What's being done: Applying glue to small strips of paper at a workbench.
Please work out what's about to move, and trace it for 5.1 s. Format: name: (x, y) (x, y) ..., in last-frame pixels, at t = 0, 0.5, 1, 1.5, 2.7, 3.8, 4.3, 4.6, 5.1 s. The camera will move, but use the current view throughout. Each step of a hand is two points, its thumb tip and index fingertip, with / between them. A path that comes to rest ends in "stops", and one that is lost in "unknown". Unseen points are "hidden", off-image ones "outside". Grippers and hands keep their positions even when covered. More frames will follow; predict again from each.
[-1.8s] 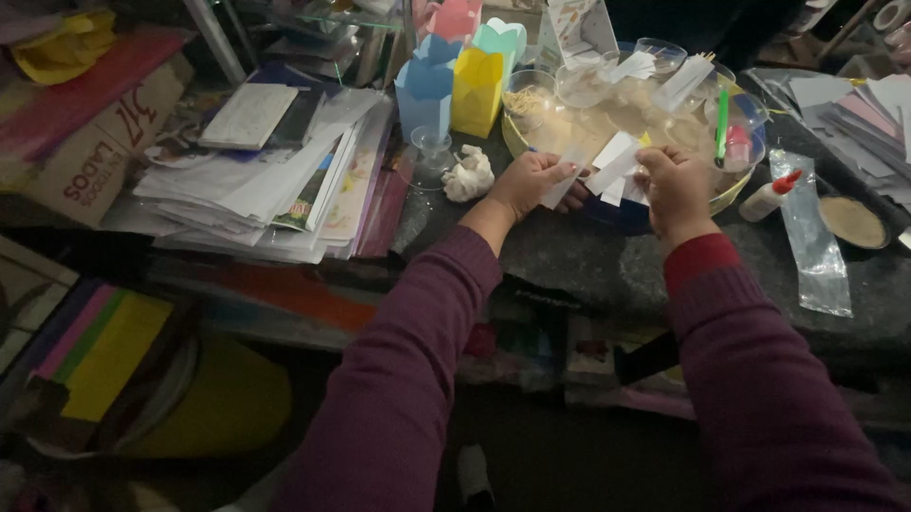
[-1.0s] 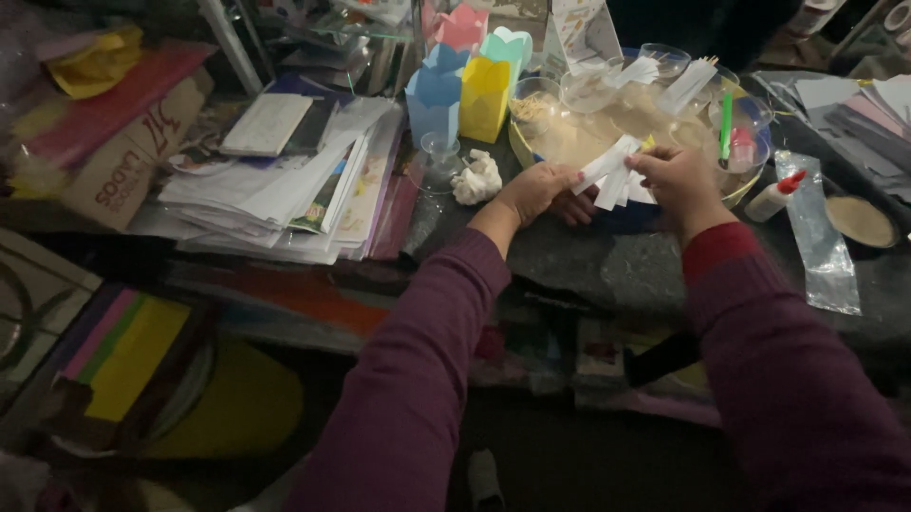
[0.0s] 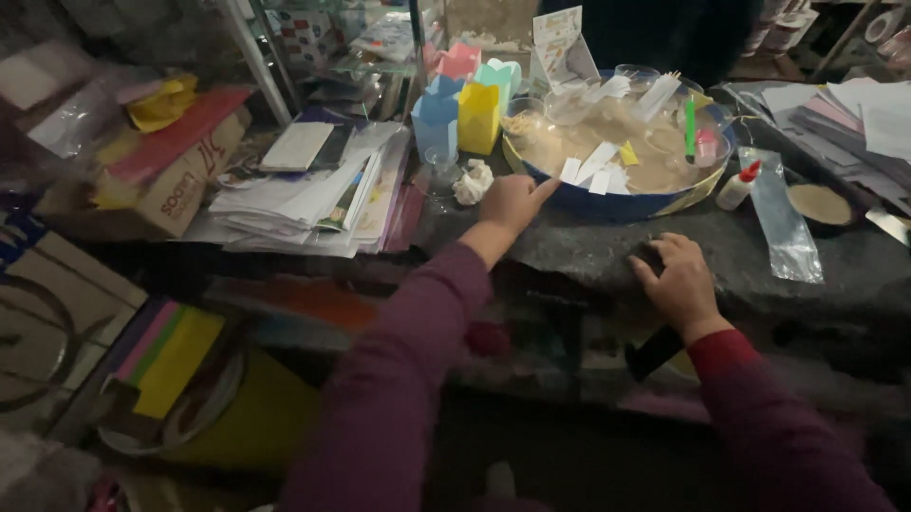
left hand: (557, 178)/(525, 210) (538, 260)/(522, 202) (525, 305)/(521, 239) (525, 307)/(525, 245) (480, 213)/(487, 189) (284, 134)/(283, 124) (346, 222)/(340, 170) (483, 296)/(468, 229) (475, 301)/(466, 250)
right hand: (631, 263)/(651, 242) (633, 251)/(662, 241) (611, 304)/(646, 271) (611, 319)/(629, 259) (629, 306)/(637, 272) (645, 286)/(641, 274) (638, 280)/(643, 270) (629, 292)/(641, 279) (630, 287)/(645, 273)

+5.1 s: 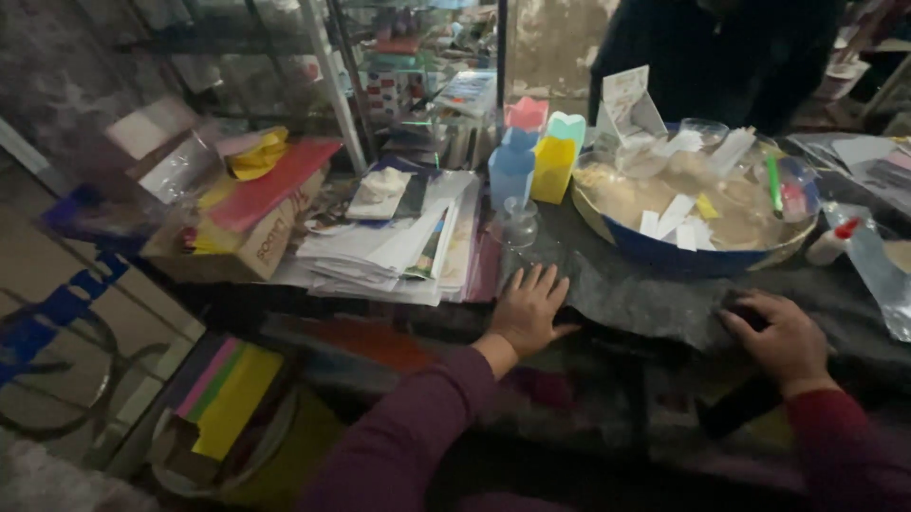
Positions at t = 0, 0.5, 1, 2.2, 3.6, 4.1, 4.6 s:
left hand: (573, 326)/(565, 276) (576, 318)/(571, 284) (545, 305)/(546, 295) (576, 305)/(558, 302) (587, 350)/(584, 297) (598, 310)/(584, 260) (600, 309)/(585, 268)

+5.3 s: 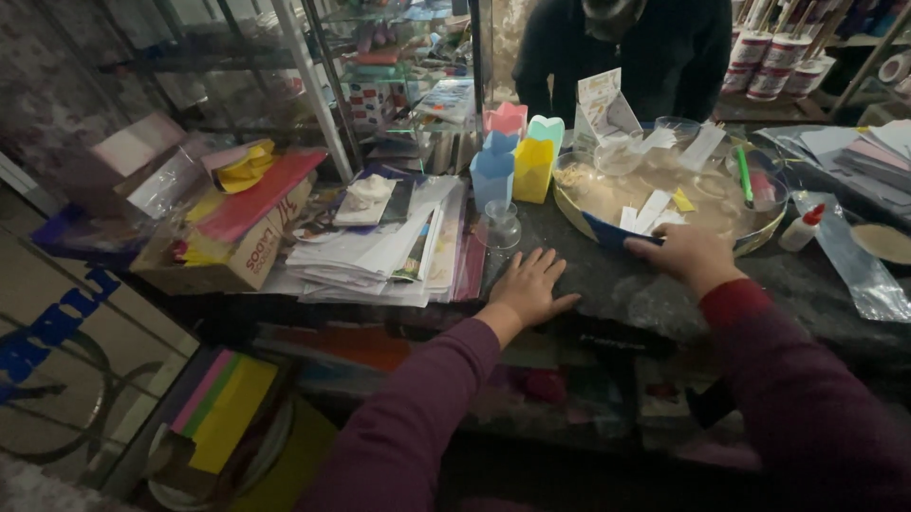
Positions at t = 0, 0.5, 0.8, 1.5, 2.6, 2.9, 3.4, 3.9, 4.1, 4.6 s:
right hand: (624, 243)/(655, 238) (656, 210)/(681, 203) (665, 207)/(677, 219) (641, 217)/(660, 216) (639, 221)/(672, 213) (651, 216)/(659, 209) (639, 232)/(662, 229) (651, 224)/(674, 230) (654, 218)/(671, 231) (639, 228)/(656, 229)

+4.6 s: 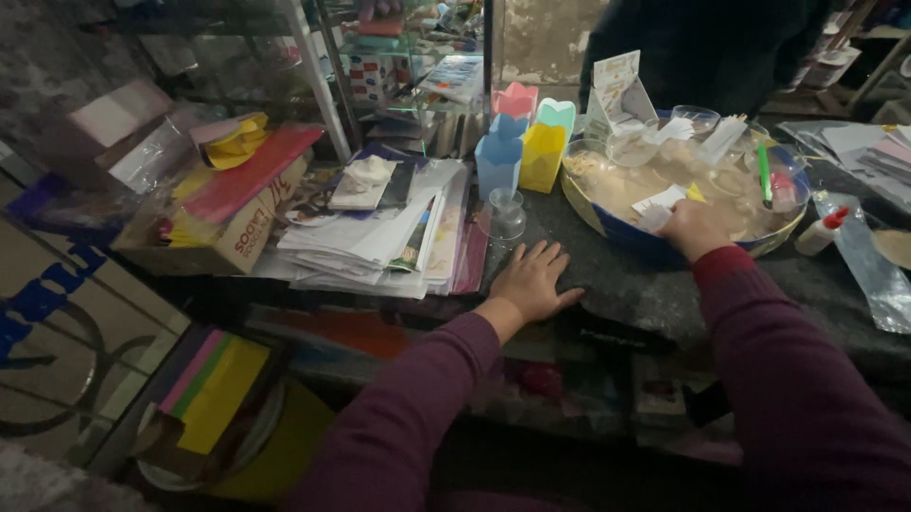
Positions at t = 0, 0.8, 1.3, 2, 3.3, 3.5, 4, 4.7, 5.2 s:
bunch of white paper strips: (658, 212) (659, 217) (662, 212) (671, 208) (667, 209) (673, 208) (670, 199) (661, 198) (673, 186)
left hand: (586, 293)/(567, 255) (586, 292)/(568, 255) (588, 293)/(569, 258) (587, 296)/(569, 258) (585, 302)/(569, 264) (590, 301)/(572, 263) (634, 237)/(605, 199) (668, 194)/(662, 189) (677, 194)/(682, 189)
right hand: (653, 221)/(671, 223) (676, 228)/(682, 223) (660, 223)/(674, 219) (671, 227)/(675, 218) (666, 224)/(672, 219) (668, 215)/(671, 208) (685, 201)/(685, 201) (679, 198)/(675, 192) (688, 191)/(675, 176)

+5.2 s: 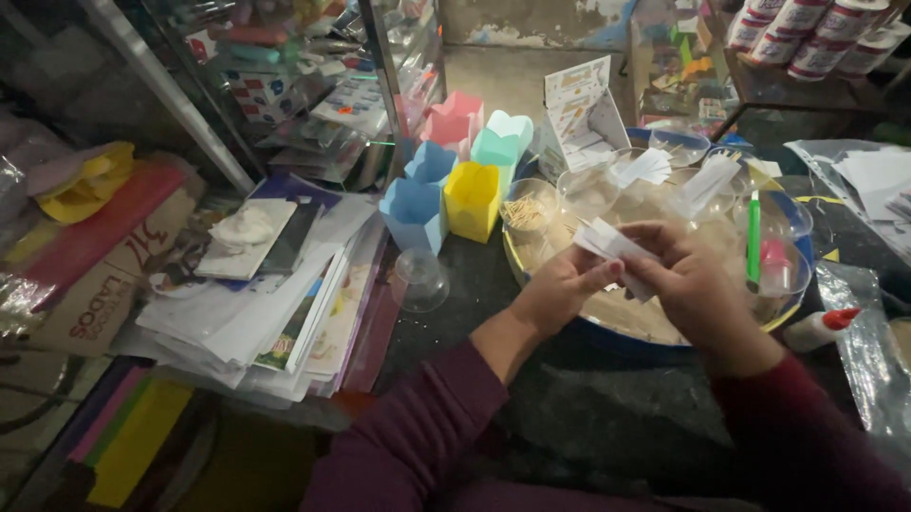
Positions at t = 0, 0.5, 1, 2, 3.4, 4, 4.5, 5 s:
bunch of white paper strips: (615, 252) (582, 252) (586, 253) hidden hidden hidden hidden hidden
bunch of white paper strips on toothpicks: (645, 168) (645, 168) (645, 168) (645, 168) (645, 168) (645, 168) (635, 161) (627, 155)
left hand: (615, 269)/(628, 252) (595, 247)/(608, 259) (618, 286)/(628, 279) (646, 319)/(650, 337) (649, 336)/(665, 325) (647, 335)/(668, 320) (643, 340)/(665, 323) (626, 310)/(650, 294)
right hand: (632, 261)/(620, 235) (607, 278)/(620, 231) (582, 279)/(574, 228) (655, 326)/(637, 308) (802, 156)/(791, 126) (632, 175)/(634, 137) (646, 197)/(646, 168) (646, 162)/(646, 156)

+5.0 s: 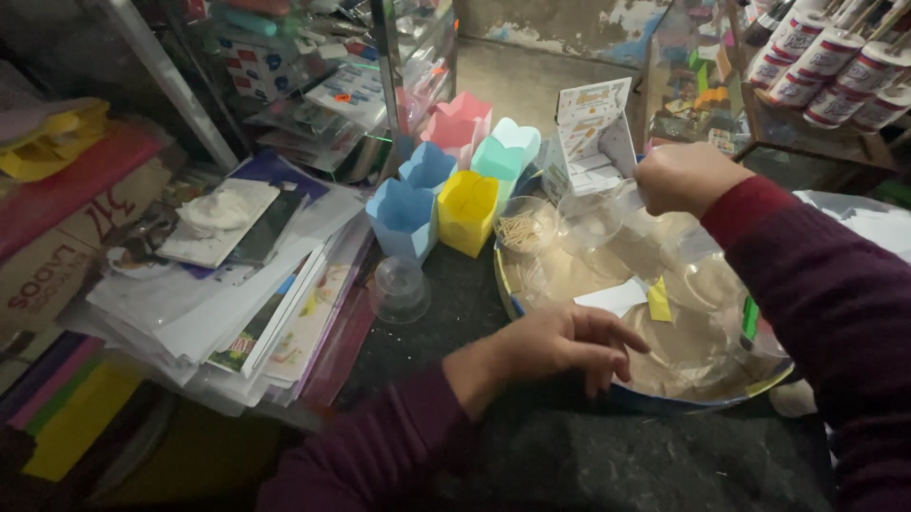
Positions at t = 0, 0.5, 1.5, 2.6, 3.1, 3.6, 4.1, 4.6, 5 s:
bunch of white paper strips on toothpicks: (636, 192) (592, 308) (618, 318) (639, 308) (626, 318) (639, 299) (644, 307) (635, 308) (647, 311)
single white paper strip: hidden hidden hidden hidden (665, 322) (661, 311) (648, 310) (690, 309) (656, 333)
left hand: (614, 361)/(641, 346) (542, 237)/(605, 272) (606, 283)/(614, 286) (643, 318)/(648, 311) (637, 300)/(637, 309) (643, 294)/(642, 306) (647, 297)/(647, 314) (635, 293)/(643, 306) (650, 305)/(650, 320)
right hand: (655, 199)/(656, 193) (621, 292)/(617, 283) (645, 328)/(602, 324) (658, 292)/(662, 297) (680, 283)/(679, 285) (702, 277)/(699, 277) (690, 282)/(693, 280) (743, 278)/(731, 284) (680, 294)/(685, 291)

